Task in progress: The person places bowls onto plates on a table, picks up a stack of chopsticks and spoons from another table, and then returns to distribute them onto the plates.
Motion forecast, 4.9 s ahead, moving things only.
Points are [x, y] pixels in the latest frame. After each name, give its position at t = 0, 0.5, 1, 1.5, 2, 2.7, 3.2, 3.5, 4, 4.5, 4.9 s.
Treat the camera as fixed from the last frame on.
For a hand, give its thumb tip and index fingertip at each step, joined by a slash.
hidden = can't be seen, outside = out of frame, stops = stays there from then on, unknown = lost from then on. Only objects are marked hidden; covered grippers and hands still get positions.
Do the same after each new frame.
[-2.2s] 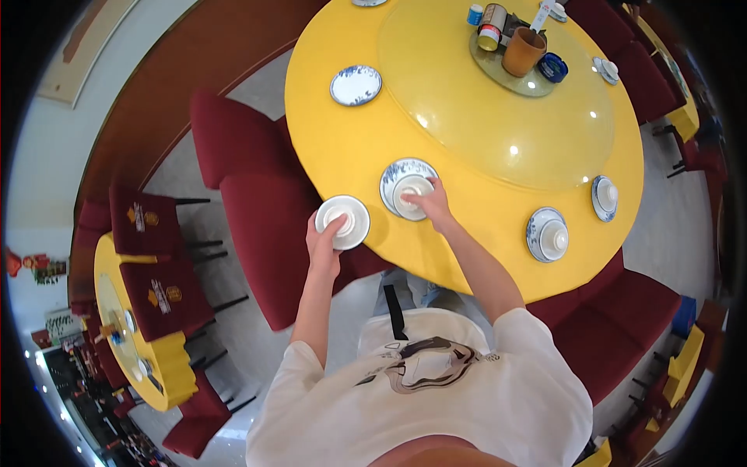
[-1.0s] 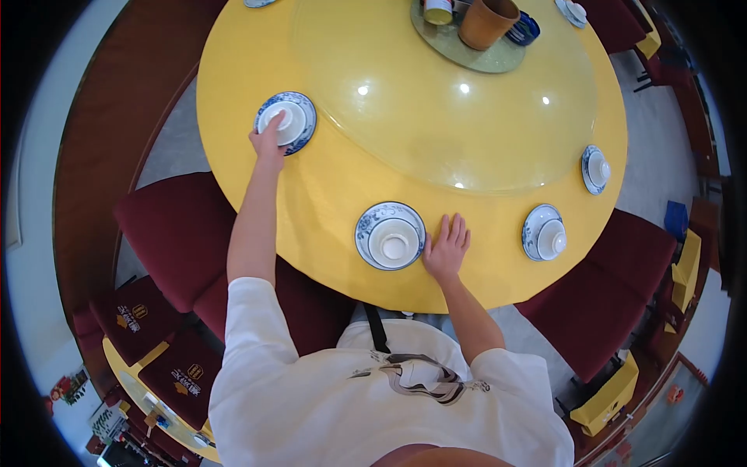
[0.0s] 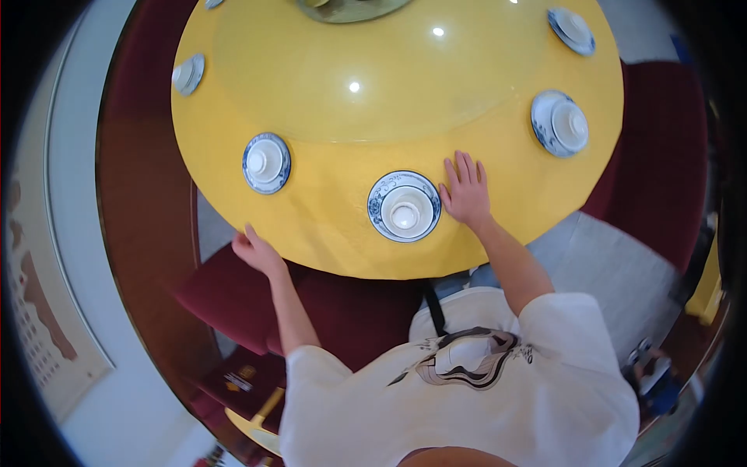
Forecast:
left hand: [249, 226]/[247, 227] [429, 319]/[421, 316] [537, 326]/[531, 325] [637, 341]/[636, 339] [655, 318]/[654, 316] [698, 280]/[697, 274] [701, 254]/[698, 251] [704, 236]/[703, 232] unknown
right hand: [444, 185]/[451, 161] [466, 195]/[464, 180] [596, 319]/[593, 316] [549, 389]/[546, 386] [568, 376]/[564, 374] [633, 334]/[631, 334] [681, 306]/[680, 306] [707, 287]/[705, 286] [711, 292]/[709, 291] [720, 291]/[719, 292] unknown

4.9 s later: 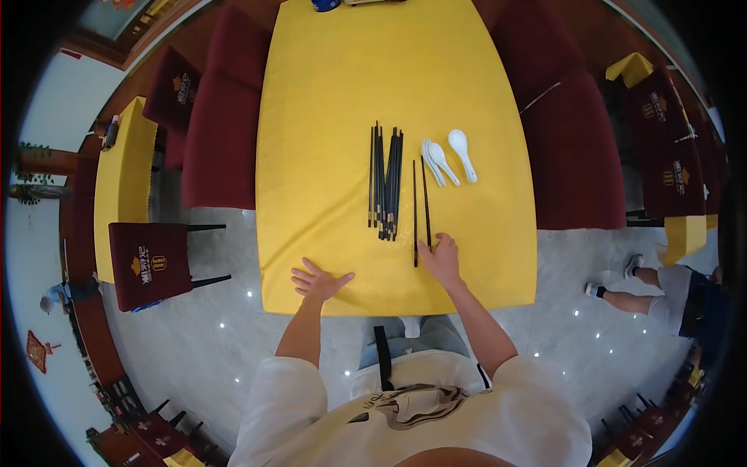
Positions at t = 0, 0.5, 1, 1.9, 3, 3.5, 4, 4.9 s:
bundle of black chopsticks: [386, 183] [386, 183] [388, 177] [389, 182] [381, 199] [410, 281] [423, 311] [540, 455]
right hand: [420, 246]/[438, 237] [384, 231]/[414, 216] [370, 224]/[404, 206] [385, 213]/[405, 199] [390, 238]/[401, 228] [385, 311]/[389, 306] [394, 368]/[402, 363] outside/[526, 464]

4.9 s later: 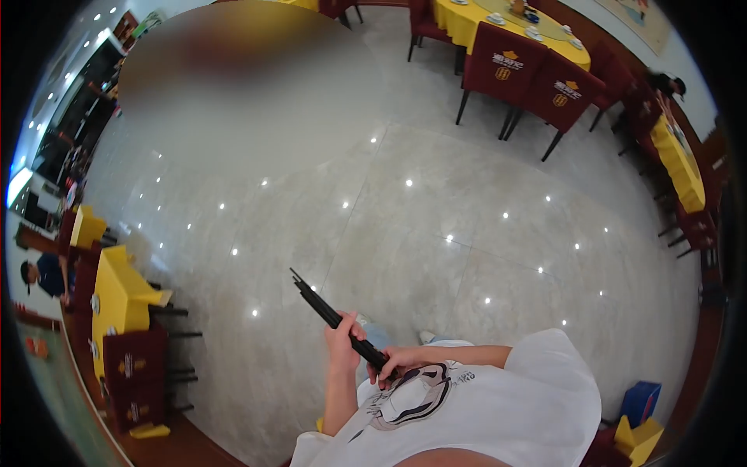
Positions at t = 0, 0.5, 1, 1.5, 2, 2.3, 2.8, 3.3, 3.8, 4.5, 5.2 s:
bundle of black chopsticks: [343, 327] [299, 212] [346, 96] [370, 48] [399, 15] [422, 3] [444, 1] outside outside outside outside
pair of black chopsticks: hidden hidden hidden hidden hidden hidden [467, 3] [517, 24] [539, 33] stops
left hand: [352, 313]/[345, 323] [311, 211]/[314, 211] [353, 91]/[357, 99] [377, 44]/[379, 50] [404, 13]/[406, 17] [427, 4]/[427, 7] [449, 1]/[449, 4] outside/[461, 2] outside outside outside
right hand: [379, 377]/[371, 374] [299, 265]/[311, 264] [358, 110]/[355, 121] [375, 56]/[377, 63] [401, 18]/[400, 21] [426, 6]/[424, 8] [465, 1]/[466, 4] [511, 21]/[511, 23] [530, 31]/[533, 32] [501, 7]/[504, 10] outside

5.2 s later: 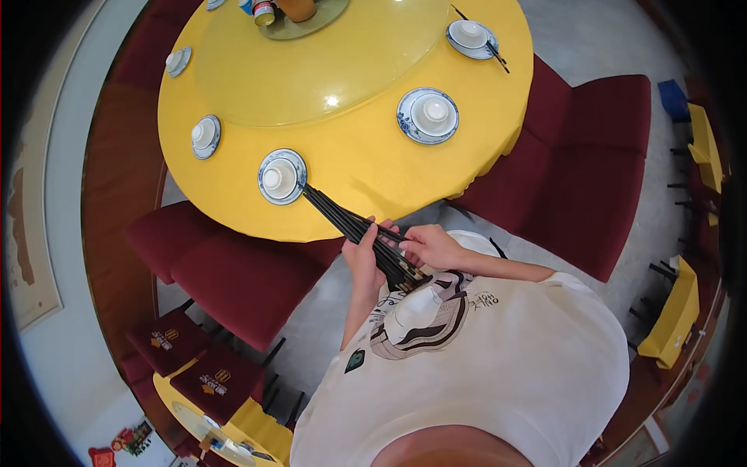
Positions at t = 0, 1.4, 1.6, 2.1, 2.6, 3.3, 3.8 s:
bundle of black chopsticks: [364, 237] [396, 216] [407, 208] [357, 292] [296, 368] [261, 355] [252, 379]
pair of black chopsticks: [362, 218] [448, 108] stops
pair of black chopsticks: hidden hidden hidden [373, 226] [306, 189] [294, 176] [296, 180]
left hand: [373, 226]/[372, 220] [398, 199]/[393, 195] [412, 193]/[407, 186] [356, 276]/[355, 265] [291, 360]/[293, 351] [256, 345]/[258, 340] [248, 371]/[251, 365]
right hand: [400, 245]/[405, 251] [480, 118]/[483, 115] [455, 211]/[451, 212] [400, 247]/[406, 249] [309, 210]/[313, 209] [296, 197]/[303, 198] [299, 203]/[302, 205]

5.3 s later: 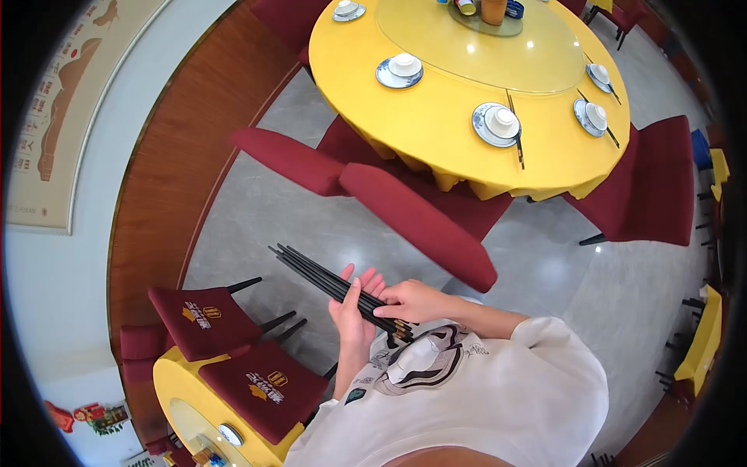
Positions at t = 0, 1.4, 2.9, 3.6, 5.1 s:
bundle of black chopsticks: [343, 292] [241, 170] [183, 140] [174, 112] [265, 8]
left hand: [355, 280]/[352, 267] [250, 164]/[253, 164] [182, 134]/[186, 128] [175, 109]/[184, 106] [265, 11]/[266, 12]
right hand: [378, 314]/[390, 312] [376, 93]/[376, 97] [192, 151]/[201, 152] [175, 123]/[178, 127] [325, 31]/[327, 34]

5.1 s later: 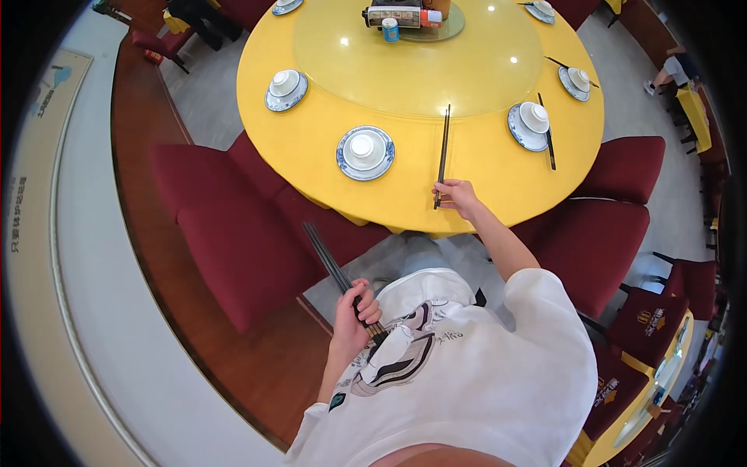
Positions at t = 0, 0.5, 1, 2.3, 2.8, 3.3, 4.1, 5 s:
bundle of black chopsticks: [345, 285] [352, 212] [354, 208] [281, 248] [325, 212] [333, 218] [313, 232] [321, 218]
pair of black chopsticks: [444, 158] [422, 134] [403, 160] [379, 167] [379, 159] stops
pair of black chopsticks: hidden hidden hidden hidden hidden [347, 193] [407, 178] [368, 157]
left hand: [360, 285]/[365, 284] [365, 210]/[370, 210] [368, 207]/[371, 208] [293, 243]/[295, 242] [336, 220]/[345, 230] [350, 222]/[361, 219] [321, 230]/[330, 227] [330, 219]/[345, 224]
right hand: [436, 185]/[435, 187] [424, 160]/[425, 163] [400, 192]/[404, 194] [366, 184]/[375, 194] [324, 212]/[330, 223] [342, 201]/[351, 208] [402, 175]/[406, 180] [330, 214]/[328, 223]

